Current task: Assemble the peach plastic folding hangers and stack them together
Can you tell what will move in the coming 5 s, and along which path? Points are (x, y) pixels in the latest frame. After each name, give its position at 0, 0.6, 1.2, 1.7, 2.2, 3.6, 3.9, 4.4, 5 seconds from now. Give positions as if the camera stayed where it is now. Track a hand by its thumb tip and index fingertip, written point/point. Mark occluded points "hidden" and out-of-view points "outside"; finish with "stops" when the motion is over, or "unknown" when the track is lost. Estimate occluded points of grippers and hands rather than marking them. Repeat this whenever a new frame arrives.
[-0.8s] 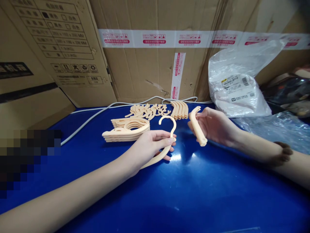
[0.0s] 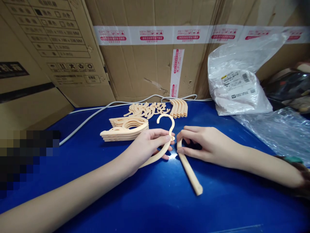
peach folding hanger with hook: (165, 146) (165, 147) (165, 148) (166, 147) (167, 147) (167, 147) (167, 147) (168, 147) (173, 140)
peach curved hanger arm: (188, 168) (195, 139) (194, 139) (192, 142) (190, 141) (192, 145) stops
left hand: (174, 139)/(178, 139) (174, 138)/(174, 139) (175, 138)/(172, 141) (175, 139)/(177, 139) (176, 139)/(179, 140) (174, 139)/(177, 145) (175, 139)/(177, 145) (176, 139)/(176, 146) (176, 144)/(170, 157)
right hand: (179, 151)/(181, 146) (191, 144)/(179, 138) (188, 145)/(182, 143) (185, 148)/(182, 146) (184, 145)/(183, 143) (183, 148)/(184, 151) (183, 148)/(184, 151) (182, 147)/(186, 152) (184, 150)/(188, 151)

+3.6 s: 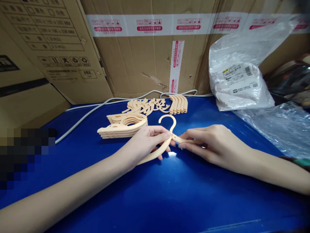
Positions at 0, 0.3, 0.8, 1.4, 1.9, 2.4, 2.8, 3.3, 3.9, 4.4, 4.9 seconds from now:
peach folding hanger with hook: (166, 143) (166, 143) (167, 143) (173, 136) (178, 145) (178, 145) (178, 145) (185, 151) (183, 141) stops
peach curved hanger arm: (192, 141) (191, 141) (193, 141) (193, 140) (194, 135) (186, 131) (182, 127) (177, 131) (179, 123) stops
left hand: (174, 135)/(176, 141) (174, 135)/(176, 141) (175, 135)/(176, 142) (175, 140)/(169, 154) (177, 153)/(169, 157) (179, 153)/(169, 158) (179, 152)/(171, 154) (179, 160)/(175, 160) (178, 150)/(173, 150) (171, 147)/(173, 146) (171, 147)/(174, 146)
right hand: (182, 144)/(183, 148) (182, 144)/(184, 147) (182, 144)/(186, 148) (184, 146)/(188, 147) (186, 153)/(188, 134) (186, 149)/(178, 120) (186, 147)/(175, 135) (185, 139)/(188, 141) (193, 128)/(185, 131) (190, 127)/(184, 130) (189, 127)/(184, 130)

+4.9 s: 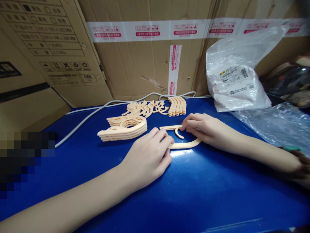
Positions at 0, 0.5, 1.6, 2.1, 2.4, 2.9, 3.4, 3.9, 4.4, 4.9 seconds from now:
peach folding hanger with hook: (181, 140) (179, 141) (184, 132) (186, 136) (186, 134) (187, 133) (187, 133) (186, 135) stops
peach curved hanger arm: (178, 127) (177, 127) (185, 124) (188, 126) (188, 123) (189, 120) (190, 117) (188, 121) (186, 126) (186, 122)
small peach hanger clip: hidden hidden (158, 81) (163, 113) (167, 136) (163, 142) (162, 144) (164, 149) (162, 151) (160, 152)
left hand: (169, 149)/(172, 148) (155, 104)/(153, 105) (161, 68)/(160, 76) (163, 135)/(171, 134) (166, 138)/(167, 141) (166, 143)/(165, 145) (166, 147)/(160, 156) (171, 151)/(158, 155) (170, 153)/(157, 155) (165, 153)/(158, 156)
right hand: (187, 129)/(182, 132) (182, 142)/(175, 139) (180, 147)/(175, 148) (181, 152)/(179, 153) (182, 151)/(180, 150) (182, 149)/(177, 146) (183, 150)/(177, 145) (182, 152)/(177, 149) (183, 153)/(178, 152) (182, 153)/(181, 152)

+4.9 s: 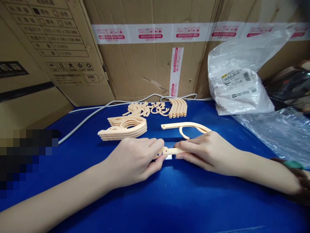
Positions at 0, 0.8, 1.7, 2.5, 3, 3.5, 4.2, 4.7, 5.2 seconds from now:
peach folding hanger with hook: (183, 138) (182, 139) (182, 139) (182, 139) (180, 143) (181, 143) (180, 141) (182, 146) (182, 146)
peach curved hanger arm: (185, 124) (184, 126) (184, 125) (184, 126) (179, 125) (179, 126) (180, 124) (179, 133) (179, 129)
small peach hanger clip: (158, 154) (156, 157) (156, 159) (156, 159) (157, 165) (161, 165) hidden hidden hidden
left hand: (163, 155)/(155, 158) (161, 156)/(154, 161) (162, 157)/(153, 163) (161, 156)/(153, 163) (163, 168)/(155, 170) (163, 167)/(157, 172) (158, 159)/(157, 163) (157, 158)/(156, 162) (154, 162)/(152, 166)
right hand: (180, 155)/(180, 154) (179, 157)/(181, 158) (178, 157)/(179, 157) (177, 157)/(178, 157) (180, 162)/(176, 154) (180, 163)/(176, 153) (182, 154)/(182, 149) (189, 134)/(189, 137) (186, 136)/(183, 138)

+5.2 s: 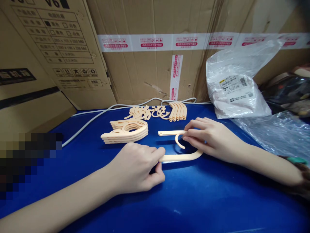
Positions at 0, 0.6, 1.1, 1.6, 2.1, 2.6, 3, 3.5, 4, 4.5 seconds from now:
peach folding hanger with hook: (182, 149) (186, 156) (186, 157) (187, 161) (187, 160) (186, 161) (185, 161) (183, 160) (181, 155) (180, 153)
small peach hanger clip: hidden hidden (164, 175) (169, 165) (170, 163) (169, 163) (168, 163) (171, 163) (172, 158) (169, 153)
left hand: (156, 163)/(154, 167) (159, 183)/(159, 184) (155, 179)/(167, 181) (156, 168)/(169, 177) (164, 154)/(168, 158) (163, 155)/(158, 167) (180, 182)/(166, 165) (169, 174)/(168, 165) (164, 166)/(167, 160) (159, 153)/(164, 154)
right hand: (186, 139)/(184, 141) (188, 137)/(184, 138) (187, 138)/(182, 138) (186, 139)/(181, 137) (185, 140)/(183, 138) (185, 140)/(183, 139) (184, 140)/(183, 139) (184, 141)/(182, 139) (184, 143)/(182, 141) (185, 150)/(183, 147)

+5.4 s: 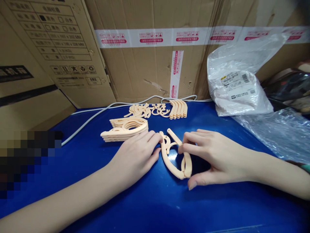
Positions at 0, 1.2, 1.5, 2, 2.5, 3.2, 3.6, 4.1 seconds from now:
peach folding hanger with hook: (175, 159) (161, 154) (160, 153) (160, 152) (159, 150) stops
peach curved hanger arm: (181, 144) (167, 163) (167, 168) (167, 166) stops
small peach hanger clip: (168, 146) (168, 145) (167, 144) (167, 142) stops
left hand: (159, 148)/(162, 145) (161, 147)/(164, 149) (161, 144)/(160, 147) (159, 143)/(158, 146) (158, 139)/(160, 143) (142, 105)/(140, 107) (152, 113)/(141, 113) (147, 111)/(139, 111)
right hand: (188, 188)/(181, 158) (183, 159)/(183, 157) (181, 171)/(187, 169) (182, 168)/(186, 166) (182, 167)/(184, 165) (187, 149)/(179, 148) (193, 146)/(199, 155) (197, 146)/(200, 157)

